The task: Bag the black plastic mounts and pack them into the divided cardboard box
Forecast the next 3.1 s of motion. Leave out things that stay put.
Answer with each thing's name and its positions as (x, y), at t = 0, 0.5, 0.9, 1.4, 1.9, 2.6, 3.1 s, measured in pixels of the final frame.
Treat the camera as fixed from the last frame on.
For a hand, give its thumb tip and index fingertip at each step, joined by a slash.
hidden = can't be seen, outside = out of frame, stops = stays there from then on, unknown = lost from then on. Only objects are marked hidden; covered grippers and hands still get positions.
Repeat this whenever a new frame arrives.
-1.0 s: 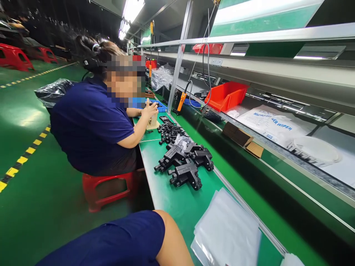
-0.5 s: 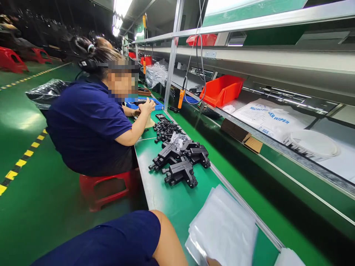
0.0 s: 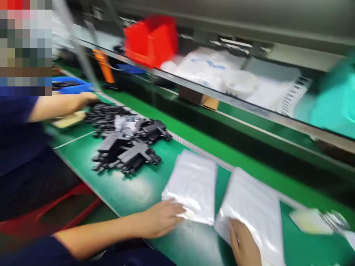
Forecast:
left hand: (175, 228)/(186, 223) (180, 217)/(192, 206) (193, 216)/(202, 212) (209, 217)/(212, 214) (219, 213)/(221, 211) (232, 209)/(229, 212) (236, 201)/(235, 200)
right hand: (229, 225)/(225, 217) (273, 244)/(279, 237) (246, 239)/(249, 221) (234, 224)/(232, 216) (241, 219)/(237, 216) (229, 221)/(233, 213) (227, 218)/(223, 213)

